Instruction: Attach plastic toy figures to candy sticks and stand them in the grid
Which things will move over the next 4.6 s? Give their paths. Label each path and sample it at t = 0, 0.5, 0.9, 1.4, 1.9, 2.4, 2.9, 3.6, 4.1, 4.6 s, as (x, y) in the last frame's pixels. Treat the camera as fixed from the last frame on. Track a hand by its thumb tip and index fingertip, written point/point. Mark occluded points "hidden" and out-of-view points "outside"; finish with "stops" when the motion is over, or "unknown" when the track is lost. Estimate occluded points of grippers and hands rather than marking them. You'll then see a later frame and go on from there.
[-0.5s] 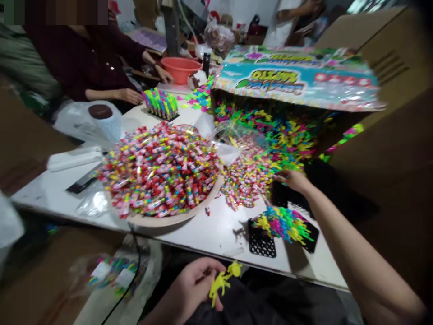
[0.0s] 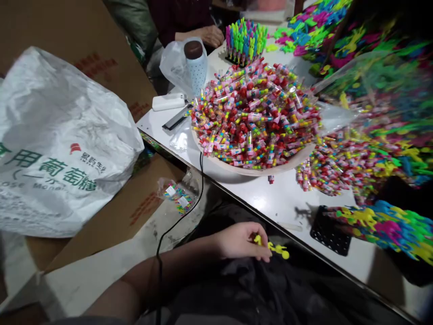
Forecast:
yellow plastic toy figure: (272, 246) (270, 233) (294, 258) (294, 270) (304, 286) (308, 293) (305, 289) (299, 290) (299, 284) (298, 285)
candy stick with red cap: hidden (416, 316) (360, 314) (372, 324) outside outside outside outside outside (356, 318)
left hand: (277, 257)/(266, 246) (270, 240)/(262, 227) (293, 264)/(283, 247) (292, 274)/(289, 259) (298, 287)/(304, 287) (297, 290)/(313, 303) (300, 287)/(307, 289) (312, 303)/(305, 292) (320, 307)/(303, 286) (317, 305)/(305, 289)

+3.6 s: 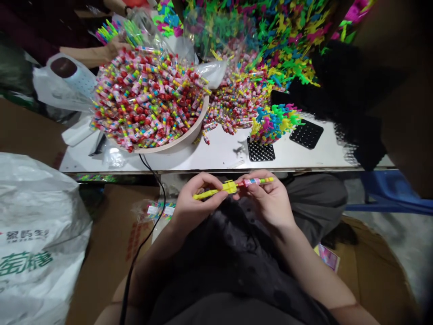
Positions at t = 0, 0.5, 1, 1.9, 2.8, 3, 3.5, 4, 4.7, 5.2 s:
yellow plastic toy figure: (217, 190) (222, 188) (225, 191) (231, 190) (223, 188) (217, 188) (217, 195) (214, 190) (220, 189) (224, 188)
candy stick with red cap: (258, 181) (259, 182) (258, 182) (260, 183) (252, 182) (247, 181) (249, 179) (249, 177) (380, 202) hidden
left hand: (227, 192)/(221, 189) (235, 191)/(227, 189) (237, 193)/(232, 190) (237, 191)/(237, 190) (232, 190)/(227, 186) (226, 188)/(220, 187) (222, 195)/(218, 195) (217, 190)/(214, 191) (225, 191)/(220, 185) (231, 191)/(224, 185)
right hand: (247, 184)/(247, 179) (249, 186)/(251, 180) (252, 184)/(248, 180) (254, 178)/(254, 186) (256, 174)/(252, 185) (250, 179)/(248, 182) (249, 175)/(248, 181) (247, 175)/(249, 185) (397, 197)/(382, 204) unknown

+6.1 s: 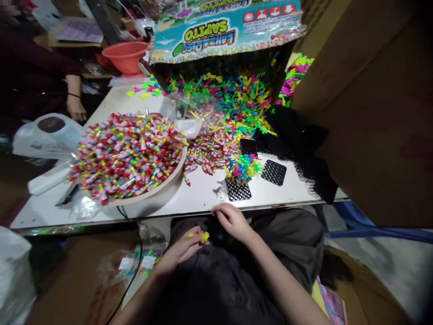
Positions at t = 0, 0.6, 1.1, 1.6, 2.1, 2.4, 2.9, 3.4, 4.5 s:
yellow plastic toy figure: (200, 237) (164, 239) (174, 240) (181, 242) (178, 241) (180, 242) (182, 244) (181, 245) (197, 244)
candy stick with red cap: hidden (195, 192) (209, 217) (207, 226) (208, 228) (211, 230) (212, 232) (209, 233) (221, 246)
left hand: (204, 236)/(200, 236) (171, 239)/(166, 238) (179, 240)/(179, 239) (185, 242)/(184, 241) (184, 242)/(182, 239) (187, 243)/(184, 241) (187, 245)/(184, 244) (189, 246)/(182, 247) (199, 243)/(203, 237)
right hand: (219, 210)/(212, 211) (195, 195)/(196, 194) (207, 214)/(209, 213) (205, 223)/(206, 222) (202, 230)/(205, 224) (203, 231)/(207, 226) (202, 234)/(207, 229) (200, 234)/(204, 230) (218, 251)/(217, 244)

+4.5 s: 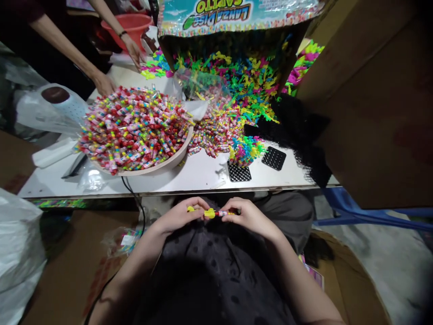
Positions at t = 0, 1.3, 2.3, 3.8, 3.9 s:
yellow plastic toy figure: (203, 212) (272, 158) (261, 155) (260, 158) (259, 158)
candy stick with red cap: (225, 214) (258, 168) (252, 166) hidden hidden
left hand: (206, 209)/(208, 207) (246, 190)/(248, 170) (244, 190)/(245, 171) (236, 167)/(239, 161) (237, 164)/(239, 159)
right hand: (222, 218)/(221, 214) (258, 166)/(260, 167) (250, 159)/(251, 162) stops

